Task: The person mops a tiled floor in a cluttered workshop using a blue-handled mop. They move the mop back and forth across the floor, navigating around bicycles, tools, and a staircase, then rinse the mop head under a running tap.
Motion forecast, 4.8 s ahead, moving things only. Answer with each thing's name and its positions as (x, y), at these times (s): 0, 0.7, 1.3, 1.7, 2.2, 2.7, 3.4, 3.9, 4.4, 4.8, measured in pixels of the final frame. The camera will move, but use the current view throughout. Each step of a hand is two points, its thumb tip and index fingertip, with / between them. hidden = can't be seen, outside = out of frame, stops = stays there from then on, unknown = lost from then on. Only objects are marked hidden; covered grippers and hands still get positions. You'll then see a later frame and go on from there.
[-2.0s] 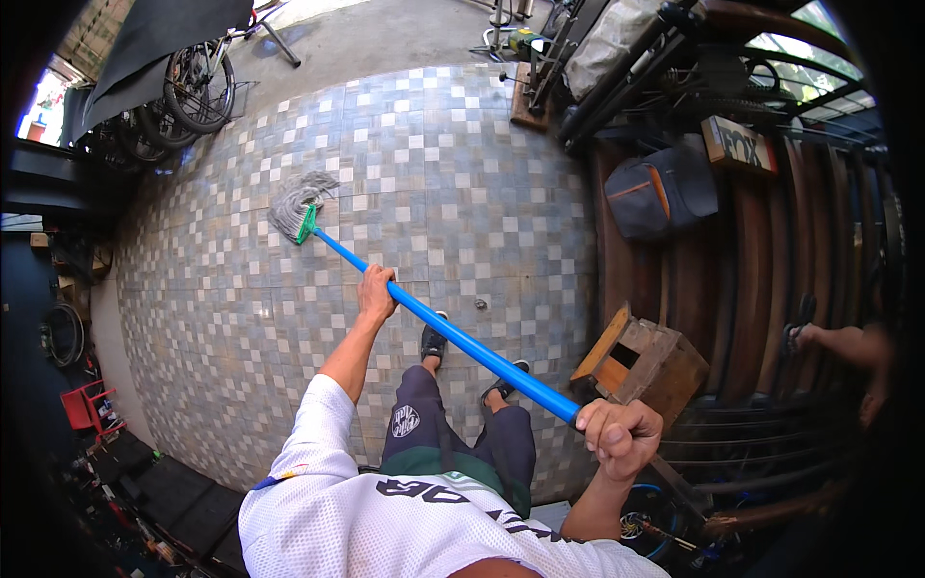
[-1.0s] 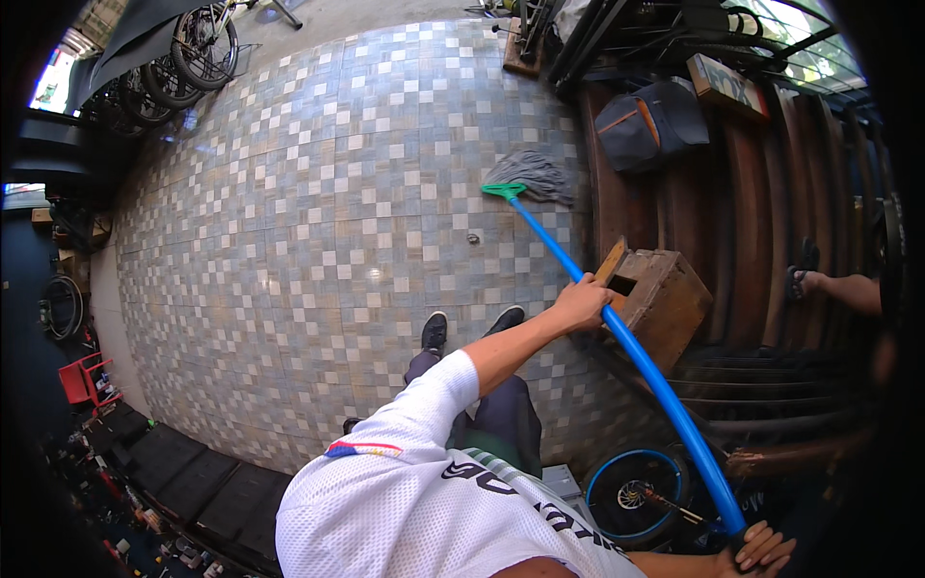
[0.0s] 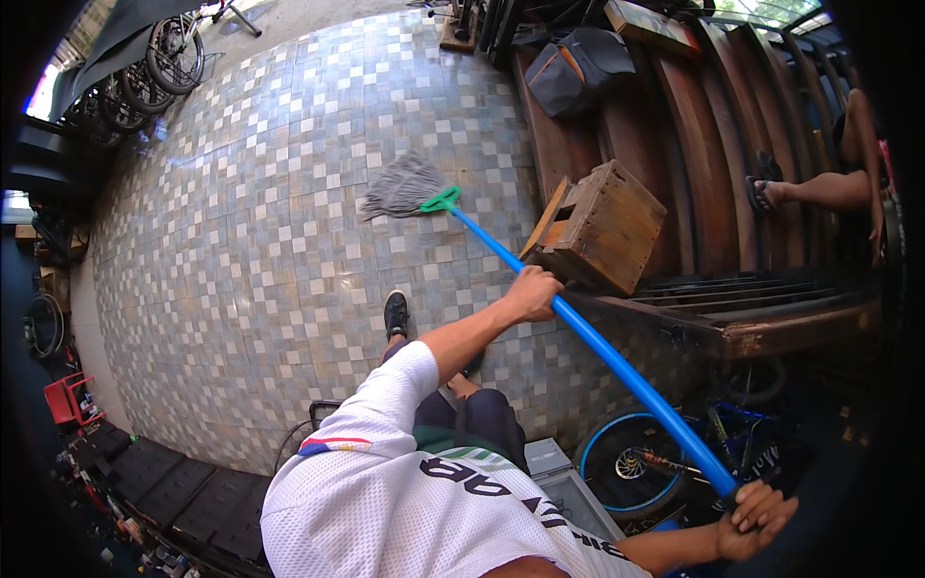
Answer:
blue-handled string mop: (520, 269) (461, 307) (506, 289) (523, 409) (539, 304) (550, 327) (558, 341) (561, 321) (558, 320) (552, 336)
left hand: (547, 308)/(547, 300) (507, 349)/(506, 342) (539, 319)/(531, 301) (528, 425)/(517, 413) (525, 302)/(518, 293) (525, 324)/(517, 316) (523, 329)/(515, 319) (534, 316)/(523, 307) (535, 318)/(525, 308) (530, 328)/(520, 319)

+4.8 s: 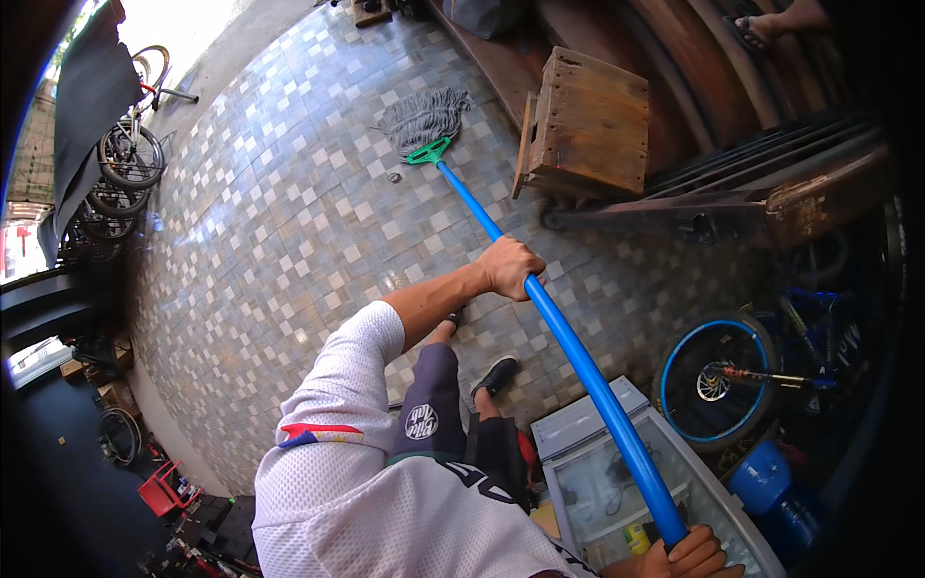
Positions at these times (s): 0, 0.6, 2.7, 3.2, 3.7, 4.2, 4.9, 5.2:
blue-handled string mop: (529, 282) (585, 309) (499, 273) (470, 274) (467, 279) (473, 300) (489, 308) (464, 255)
left hand: (530, 273)/(514, 266) (566, 303)/(562, 287) (506, 313)/(512, 311) (467, 315)/(471, 312) (462, 316)/(465, 312) (466, 343)/(470, 340) (487, 347)/(489, 345) (449, 242)/(456, 235)
right hand: outside (738, 565)/(736, 554) (560, 516)/(567, 492) (539, 499)/(540, 473) (531, 507)/(533, 481) (538, 524)/(543, 493) (561, 524)/(564, 497) (524, 452)/(524, 413)

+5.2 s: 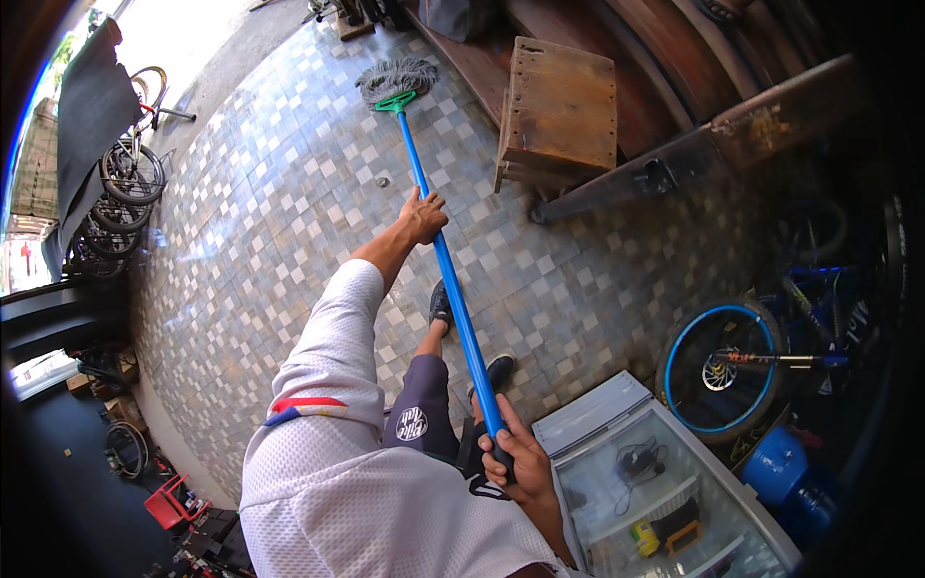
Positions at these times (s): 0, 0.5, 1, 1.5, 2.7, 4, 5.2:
blue-handled string mop: (438, 243) (523, 317) (526, 331) (476, 264) (472, 221) (494, 258) (491, 265)
left hand: (430, 236)/(437, 229) (544, 362)/(545, 349) (551, 373)/(551, 365) (499, 314)/(497, 311) (469, 217)/(475, 212) (514, 294)/(519, 287) (510, 301)/(514, 296)
right hand: (501, 437)/(502, 397) (657, 563)/(655, 534) outside/(675, 552) (589, 519)/(583, 534) (537, 423)/(544, 392) (584, 495)/(596, 465) (579, 500)/(592, 469)

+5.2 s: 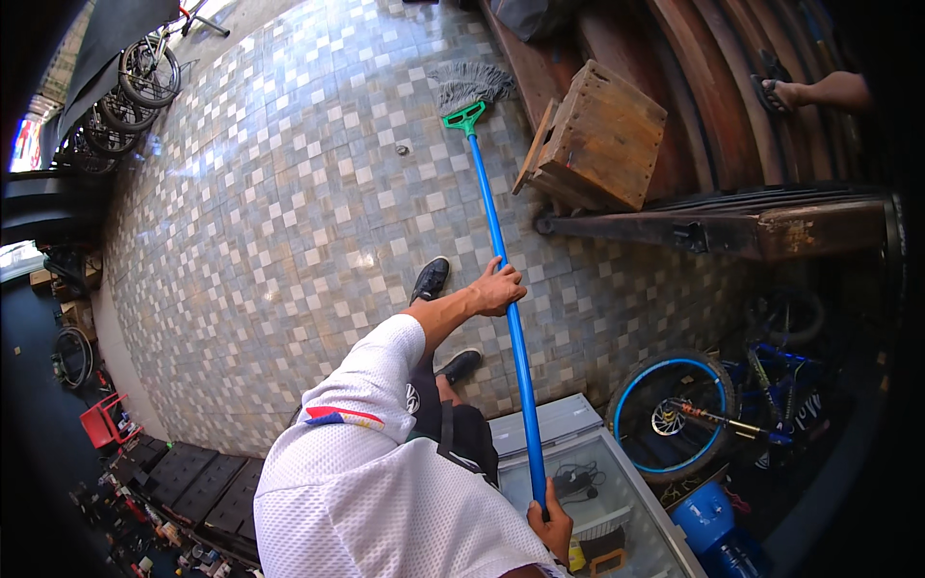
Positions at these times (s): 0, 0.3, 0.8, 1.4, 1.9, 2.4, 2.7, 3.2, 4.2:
blue-handled string mop: (503, 263) (503, 263) (507, 262) (488, 262) (488, 261) (490, 291) (486, 252) (484, 262) (490, 257)
left hand: (507, 302)/(512, 298) (508, 300)/(512, 298) (513, 296)/(516, 294) (489, 299)/(492, 298) (486, 298)/(488, 299) (492, 336)/(493, 336) (484, 296)/(489, 294) (479, 301)/(487, 299) (485, 305)/(489, 303)
right hand: (536, 505)/(553, 478) (535, 506)/(553, 482) (542, 506)/(557, 481) (509, 503)/(527, 479) (502, 493)/(520, 472) (519, 536)/(514, 521) (506, 497)/(510, 465) (503, 504)/(509, 475) (509, 502)/(515, 471)

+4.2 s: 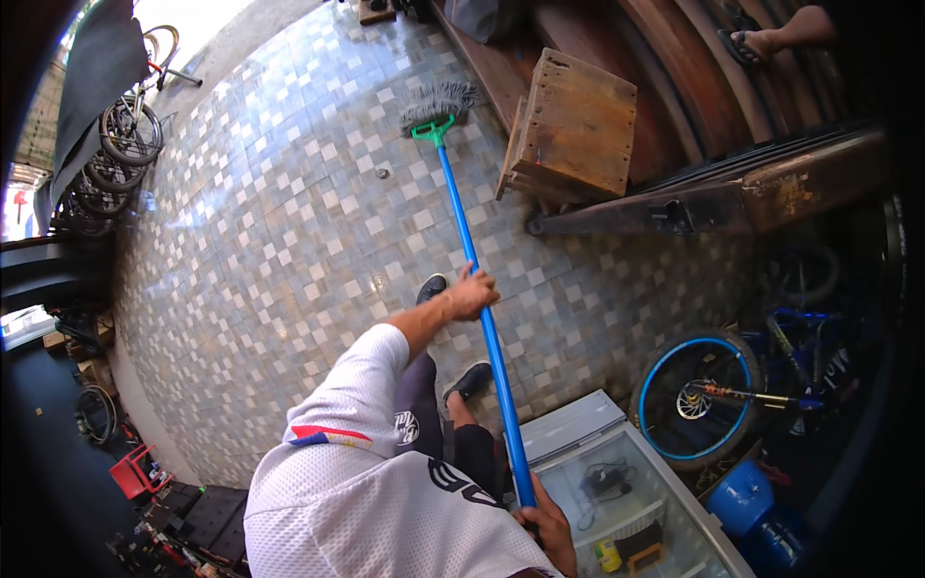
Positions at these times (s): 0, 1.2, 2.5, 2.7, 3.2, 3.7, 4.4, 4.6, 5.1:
blue-handled string mop: (476, 270) (480, 302) (471, 292) (452, 233) (511, 395) (397, 342) (436, 339) (596, 338) (632, 362)
left hand: (480, 318)/(484, 316) (480, 339)/(485, 337) (473, 345)/(476, 344) (453, 224)/(452, 219) (522, 472)/(525, 469) (476, 382)/(477, 365) (482, 343)/(475, 333) (645, 349)/(642, 345) (684, 359)/(680, 357)
right hand: (523, 516)/(529, 484) (525, 530)/(533, 495) (507, 505)/(504, 490) (478, 420)/(474, 395) (556, 542)/(558, 524) (629, 492)/(619, 470) (675, 396)/(660, 369) (824, 405)/(817, 384) (855, 394)/(854, 369)

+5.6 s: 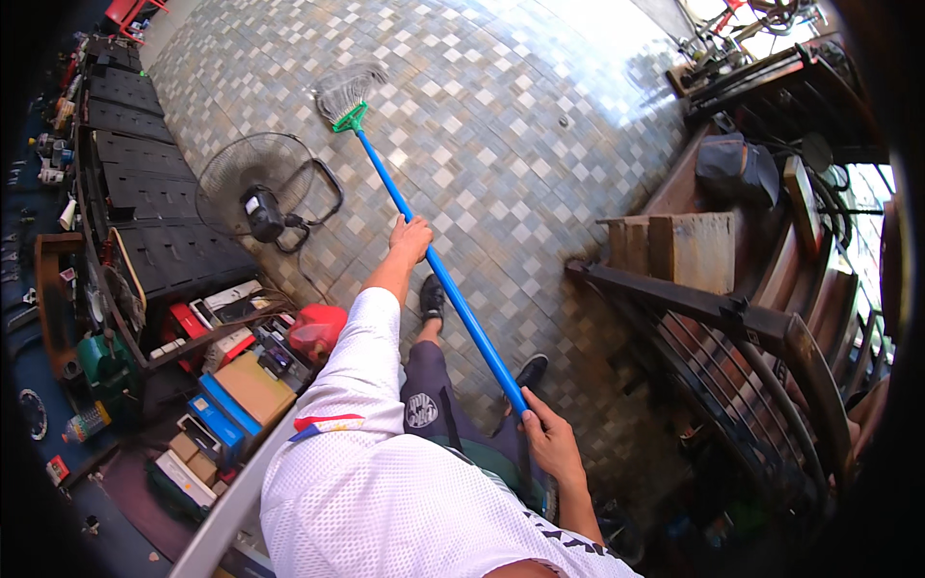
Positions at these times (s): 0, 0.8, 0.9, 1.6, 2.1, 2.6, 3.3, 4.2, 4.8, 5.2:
blue-handled string mop: (426, 251) (644, 439) (626, 427) (432, 332) (161, 377) (157, 305) (125, 328) (518, 378) (600, 451) (568, 416)
bunch of keys: hidden hidden hidden hidden hidden hidden hidden (503, 277) (593, 366) (532, 342)
left hand: (422, 247)/(426, 243) (664, 471)/(664, 467) (652, 458)/(651, 452) (459, 297)/(450, 289) (68, 394)/(76, 396) unknown
right hand: (528, 415)/(528, 394) (789, 534)/(794, 530) (790, 523)/(796, 517) (796, 350)/(811, 294) unknown

